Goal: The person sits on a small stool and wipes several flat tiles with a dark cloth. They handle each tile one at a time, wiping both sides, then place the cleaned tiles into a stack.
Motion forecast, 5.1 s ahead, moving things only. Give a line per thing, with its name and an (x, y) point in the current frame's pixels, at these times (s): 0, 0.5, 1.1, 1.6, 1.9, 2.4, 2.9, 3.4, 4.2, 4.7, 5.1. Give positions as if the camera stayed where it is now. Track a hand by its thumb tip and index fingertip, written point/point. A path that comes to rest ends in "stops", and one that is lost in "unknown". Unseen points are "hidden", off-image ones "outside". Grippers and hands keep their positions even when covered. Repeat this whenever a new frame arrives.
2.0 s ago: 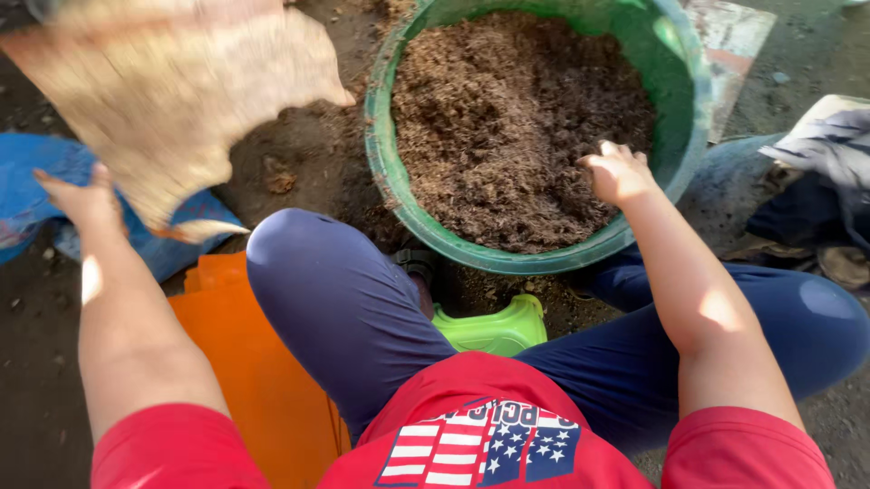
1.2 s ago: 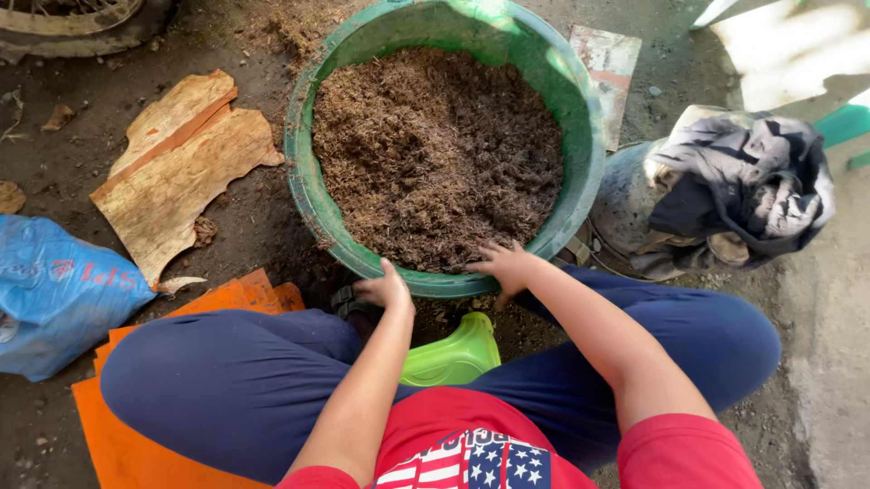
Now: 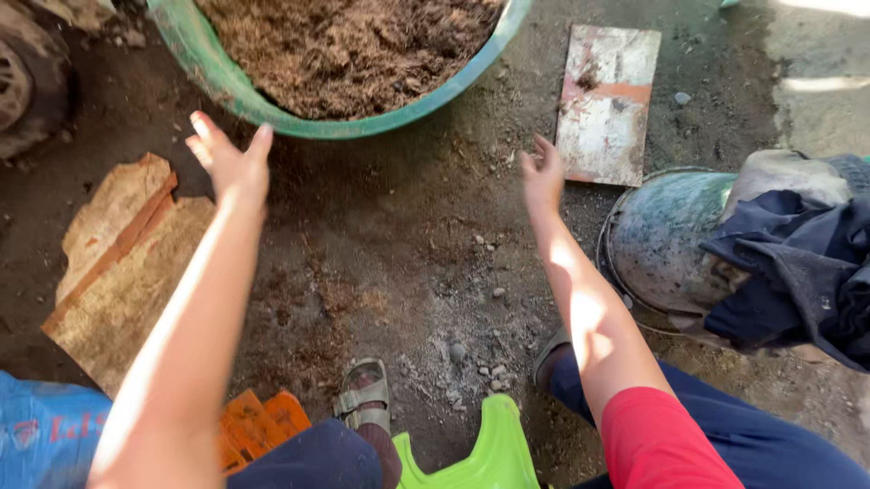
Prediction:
rectangular tile, brown with worn white back: (606, 105) (608, 105) (597, 118) (420, 280) (304, 320) (201, 342) (271, 319) (273, 320) (255, 354) (282, 330) (283, 297)
dirty upturned bucket: (676, 247) (676, 247) (676, 247) (676, 247) (676, 247) (646, 254) (594, 263) (515, 306) (514, 282) (442, 333) (418, 386)
black and grey cloth: (802, 272) (802, 272) (802, 272) (802, 272) (802, 272) (777, 254) (706, 246) (574, 244) (602, 244) (509, 252) (421, 262)
dirty beige rag: (782, 179) (782, 179) (782, 179) (782, 179) (782, 179) (735, 164) (681, 159) (587, 152) (609, 151) (558, 186) (487, 239)
left hand: (268, 122)/(186, 108) (116, 323)/(52, 301) (306, 349)/(280, 303) (418, 312)/(398, 281) (312, 349)/(298, 326) (218, 398)/(201, 373) (267, 374)/(254, 350) (269, 372)/(257, 347) (254, 401)/(244, 385) (275, 391)/(268, 364) (292, 363)/(280, 334)
right hand: (521, 150)/(542, 127) (612, 147)/(605, 154) (642, 94)/(617, 94) (573, 260)/(573, 253) outside (829, 220)/(841, 193) (756, 233)/(760, 218) (638, 263)/(667, 254) (661, 199)/(634, 203) (576, 250)/(556, 260) (479, 312)/(463, 313)

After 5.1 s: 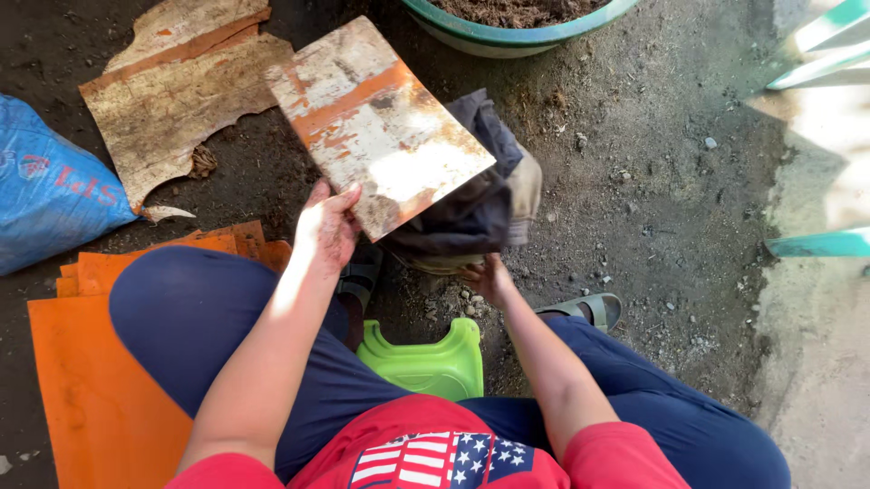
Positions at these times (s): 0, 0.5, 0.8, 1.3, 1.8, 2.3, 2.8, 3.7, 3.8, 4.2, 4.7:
rectangular tile, brown with worn white back: (378, 125) (262, 71) (184, 55) (225, 66) (352, 124) (453, 180) (447, 193) stops
black and grey cloth: (462, 183) (419, 172) (423, 163) (638, 159) (796, 402) (792, 217) (469, 178) (357, 54) (327, 18) outside (334, 73)
dirty beige rag: (523, 187) (519, 183) (516, 179) (507, 135) (721, 371) outside stops
left hand: (355, 188)/(348, 166) (277, 142)/(257, 114) (207, 130)/(180, 92) (232, 131)/(216, 98) (312, 148)/(311, 120) (391, 152)/(395, 128) (413, 91)/(421, 80) (289, 12)/(333, 5) (288, 7)/outside outside (379, 30)/(343, 25)
right hand: (496, 240)/(475, 244) (457, 191)/(499, 126) (443, 189)/(452, 130) (660, 178)/(701, 134) (849, 399)/outside outside (509, 162)/(521, 119) (378, 86)/(385, 46) (348, 36)/outside outside (318, 37)/(305, 3)

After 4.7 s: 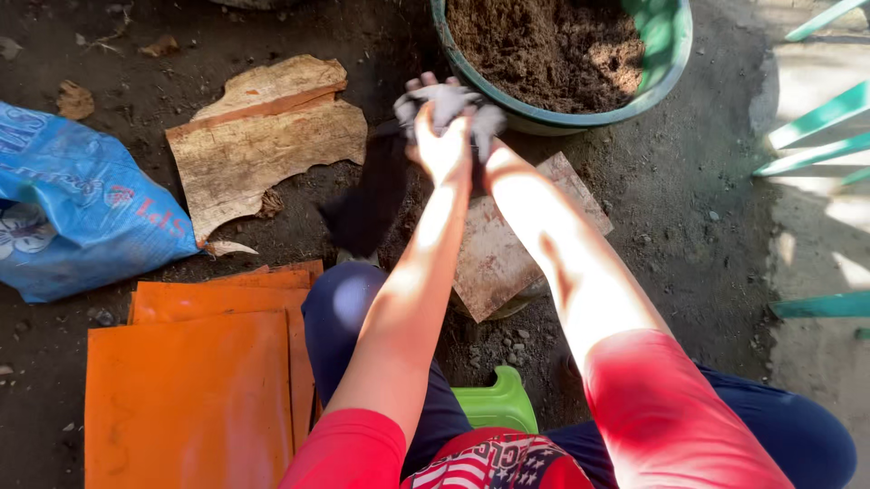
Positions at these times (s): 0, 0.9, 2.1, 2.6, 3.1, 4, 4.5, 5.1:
rectangular tile, brown with worn white back: (517, 242) (517, 242) (487, 239) (480, 249) (506, 242) (487, 246) (495, 249) (542, 238)
black and grey cloth: (428, 136) (501, 136) (619, 187) (550, 204) (582, 197) (577, 230) (579, 235) (484, 245)
left hand: (471, 106)/(434, 100) (505, 122)/(487, 103) (440, 250)/(412, 234) (455, 269)/(445, 264) (450, 265)/(441, 256) (513, 262)/(519, 252) (486, 244)/(484, 245) (441, 260)/(441, 258)
right hand: (423, 107)/(413, 82) (560, 95)/(530, 98) (677, 148)/(685, 136) (564, 185)/(585, 145) (619, 189)/(619, 202) (548, 237)/(568, 210) (530, 247)/(564, 219) (447, 268)/(442, 247)

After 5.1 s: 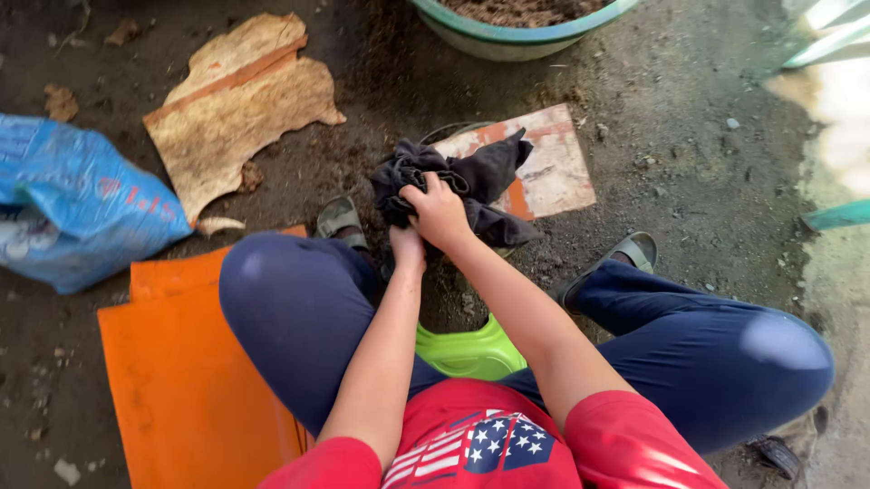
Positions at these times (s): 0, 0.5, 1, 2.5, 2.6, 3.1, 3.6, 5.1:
rectangular tile, brown with worn white back: (517, 170) (485, 174) (573, 119) (547, 212) (547, 212) (547, 212) (517, 163) (486, 176)
black and grey cloth: (446, 183) (646, 158) (697, 136) (538, 94) (555, 89) (624, 78) (439, 182) (546, 103)
left hand: (416, 207)/(418, 206) (411, 186)/(413, 191) (464, 147)/(475, 137) (516, 83)/(526, 78) (532, 94)/(547, 98) (370, 104)/(347, 93) (406, 203)/(407, 203) (408, 195)/(403, 207)
right hand: (411, 212)/(402, 191) (655, 131)/(682, 96) (742, 103)/(792, 77) (544, 106)/(558, 80) (548, 106)/(575, 80) (638, 66)/(664, 48) (424, 219)/(421, 181) (538, 96)/(531, 82)

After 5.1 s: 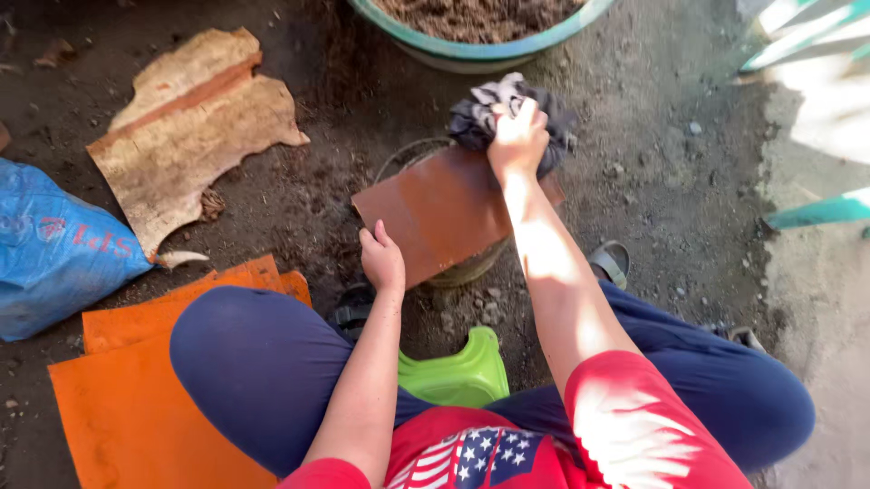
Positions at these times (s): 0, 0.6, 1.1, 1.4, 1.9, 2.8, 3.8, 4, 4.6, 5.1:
rectangular tile, brown with worn white back: (451, 211) (481, 195) (464, 201) (469, 203) (474, 200) (481, 202) (461, 248) (480, 234) (446, 235) (442, 234)
black and grey cloth: (510, 122) (411, 176) (608, 129) (550, 113) (404, 201) (622, 180) (528, 148) (409, 206) (512, 121) (529, 176)
left hand: (377, 219)/(373, 229) (373, 223)/(370, 230) (373, 216)/(371, 230) (377, 215)/(376, 228) (378, 224)/(372, 212) (546, 200)/(556, 178) (347, 207)/(354, 217) (352, 218)/(349, 218) (350, 217)/(342, 231) (346, 221)/(340, 236)
right hand: (502, 116)/(494, 101) (398, 202)/(390, 185) (608, 129)/(641, 109) (559, 113)/(562, 88) (404, 226)/(389, 205) (630, 170)/(628, 164) (527, 161)/(556, 147) (420, 219)/(411, 206) (529, 127)/(527, 127) (542, 195)/(556, 186)

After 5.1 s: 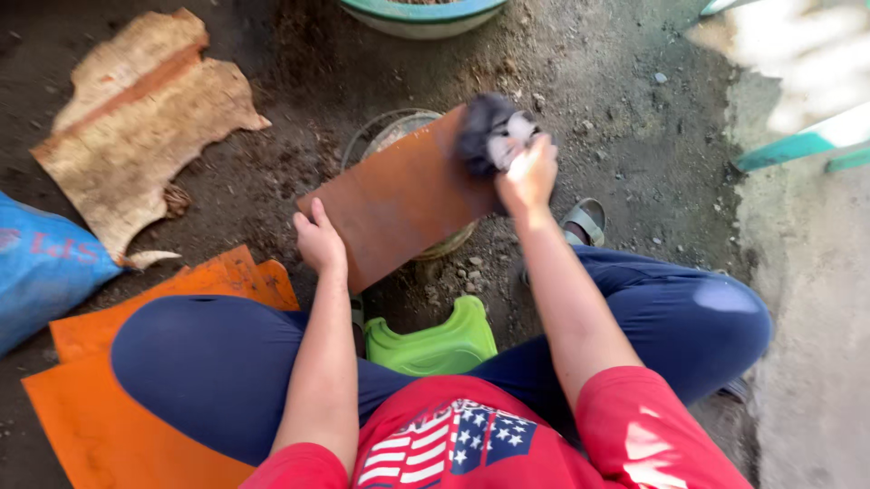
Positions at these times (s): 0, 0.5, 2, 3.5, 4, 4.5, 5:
rectangular tile, brown with worn white back: (405, 197) (433, 181) (353, 133) (440, 94) (435, 69) (410, 62) (405, 87)
black and grey cloth: (495, 136) (390, 175) (419, 66) outside outside (496, 134) (525, 70)
left hand: (313, 200)/(310, 218) (329, 189)/(331, 189) (265, 120)/(265, 113) (382, 53)/(363, 55) (372, 59)/(364, 53) (330, 54)/(323, 51) (291, 98)/(289, 92)
right hand: (510, 154)/(523, 143) (382, 167)/(388, 160) (440, 56)/(449, 36) (507, 1)/outside (571, 1)/outside (488, 116)/(492, 102) (546, 94)/(557, 65)

